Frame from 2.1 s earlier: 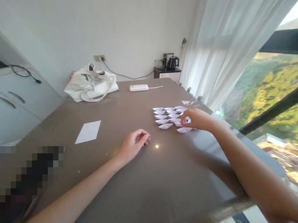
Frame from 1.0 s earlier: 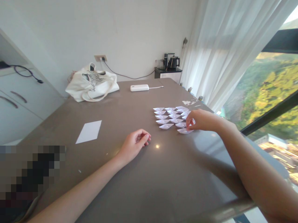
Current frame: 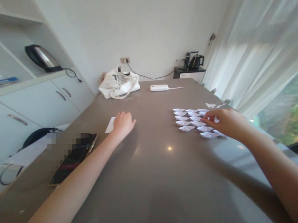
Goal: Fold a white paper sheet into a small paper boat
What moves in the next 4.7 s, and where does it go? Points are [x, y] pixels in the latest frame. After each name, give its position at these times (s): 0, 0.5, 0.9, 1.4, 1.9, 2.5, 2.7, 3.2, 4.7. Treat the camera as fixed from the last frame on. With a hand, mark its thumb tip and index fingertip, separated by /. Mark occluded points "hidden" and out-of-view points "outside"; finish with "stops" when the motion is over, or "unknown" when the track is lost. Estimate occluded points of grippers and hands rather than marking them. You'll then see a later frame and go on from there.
white paper sheet: [111, 126] [119, 124] [134, 116] [166, 129] [170, 138] [170, 146] [171, 146] [173, 147] [174, 147]
left hand: [136, 120]/[131, 118] [122, 123]/[118, 121] [132, 118]/[133, 120] [158, 124]/[158, 125] [163, 137]/[159, 134] [160, 142]/[161, 143] [156, 140]/[162, 144] [166, 150]/[166, 146] [166, 155]/[170, 150]
right hand: [202, 120]/[206, 123] [196, 123]/[204, 126] [195, 124]/[199, 127] [176, 132]/[174, 131] [176, 137]/[178, 135] [180, 140]/[174, 141] [181, 140]/[174, 141] [183, 140]/[175, 143] [182, 145]/[177, 145]

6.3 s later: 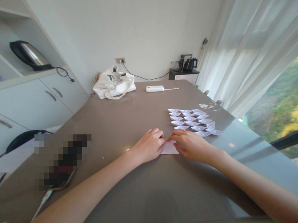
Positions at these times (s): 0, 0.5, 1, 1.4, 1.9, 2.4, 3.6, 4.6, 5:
left hand: [166, 144]/[165, 145] [165, 144]/[162, 147] [165, 144]/[163, 147] [166, 144]/[163, 147] [165, 140]/[163, 142] [161, 141]/[162, 142] [157, 138]/[155, 139] [163, 154]/[165, 142] [167, 166]/[163, 149]
right hand: [177, 144]/[171, 144] [170, 139]/[169, 139] [175, 139]/[174, 140] [178, 137]/[177, 139] [170, 141]/[171, 146] [171, 143]/[171, 147] [172, 143]/[171, 147] [171, 159]/[168, 154] [170, 160]/[168, 158]

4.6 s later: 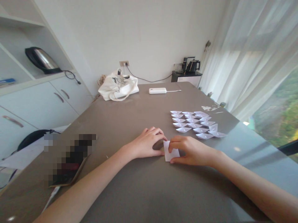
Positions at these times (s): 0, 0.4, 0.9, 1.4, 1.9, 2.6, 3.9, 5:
white paper sheet: [171, 152] [171, 152] [170, 146] [170, 145] [170, 144] [171, 144] [172, 139] [173, 137]
left hand: [165, 155]/[167, 143] [168, 166]/[165, 150] [168, 151]/[164, 151] [165, 143]/[165, 140] [167, 149]/[165, 141] [168, 147]/[165, 140] [173, 138]/[176, 142] [175, 139]/[173, 146]
right hand: [173, 160]/[170, 155] [172, 161]/[170, 158] [170, 153]/[169, 153] [168, 142]/[169, 145] [168, 142]/[169, 144] [169, 140]/[169, 142] [173, 136]/[172, 137] [173, 134]/[174, 135]

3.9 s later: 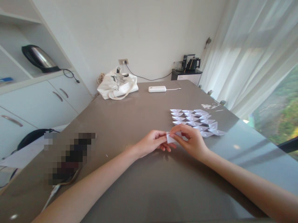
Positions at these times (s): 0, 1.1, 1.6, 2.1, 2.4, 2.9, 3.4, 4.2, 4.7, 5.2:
left hand: [173, 136]/[176, 141] [174, 137]/[173, 144] [175, 141]/[173, 144] [175, 139]/[173, 143] [174, 137]/[171, 141] [167, 131]/[166, 134] [168, 132]/[165, 136] [166, 131]/[165, 133] [166, 130]/[164, 132] [167, 131]/[166, 134]
right hand: [172, 135]/[171, 136] [173, 133]/[174, 134] [172, 132]/[176, 134] [173, 132]/[177, 134] [175, 130]/[180, 132] [172, 132]/[173, 129] [172, 131]/[173, 129] [173, 131]/[175, 130] [173, 131]/[174, 130] [172, 132]/[173, 128]

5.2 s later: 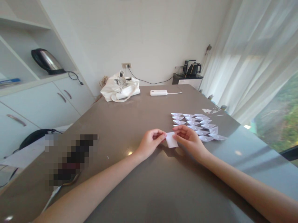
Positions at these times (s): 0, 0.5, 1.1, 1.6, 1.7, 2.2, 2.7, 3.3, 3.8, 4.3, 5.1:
white paper sheet: [171, 140] [172, 139] [172, 138] [172, 138] [172, 137] [171, 136] [171, 150] [167, 155] stops
left hand: [167, 134]/[167, 137] [168, 135]/[168, 141] [170, 138]/[168, 147] [170, 139]/[169, 148] [170, 139]/[170, 149] [167, 134]/[167, 142] [168, 145]/[166, 147] [170, 152]/[166, 149] [167, 147]/[167, 148] [169, 155]/[167, 149] [168, 159]/[166, 147]
right hand: [173, 136]/[174, 131] [174, 134]/[174, 130] [174, 134]/[176, 130] [174, 134]/[176, 129] [175, 133]/[176, 129] [175, 135]/[175, 129] [172, 143]/[170, 144] [170, 148]/[172, 149] [171, 152]/[173, 155] [174, 153]/[173, 154] [169, 148]/[169, 148]

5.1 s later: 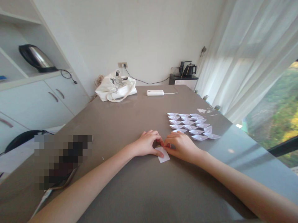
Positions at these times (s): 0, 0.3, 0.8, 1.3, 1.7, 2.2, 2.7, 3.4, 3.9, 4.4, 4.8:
white paper sheet: [163, 154] [163, 155] [162, 149] [159, 145] [159, 142] [158, 142] [160, 149] [160, 147] stops
left hand: [164, 158]/[162, 146] [164, 158]/[161, 144] [164, 151]/[163, 143] [165, 152]/[160, 142] [163, 142]/[159, 141] [159, 137]/[162, 136] [157, 142]/[157, 140] [159, 142]/[158, 143] [160, 145]/[160, 141] [160, 144]/[161, 143] [160, 145]/[162, 145]
right hand: [165, 148]/[165, 148] [164, 145]/[165, 146] [170, 138]/[168, 139] [168, 142]/[166, 142] [167, 143]/[166, 143] [169, 142]/[164, 141] [169, 147]/[165, 147] [169, 149]/[162, 148] [169, 149]/[160, 143] stops

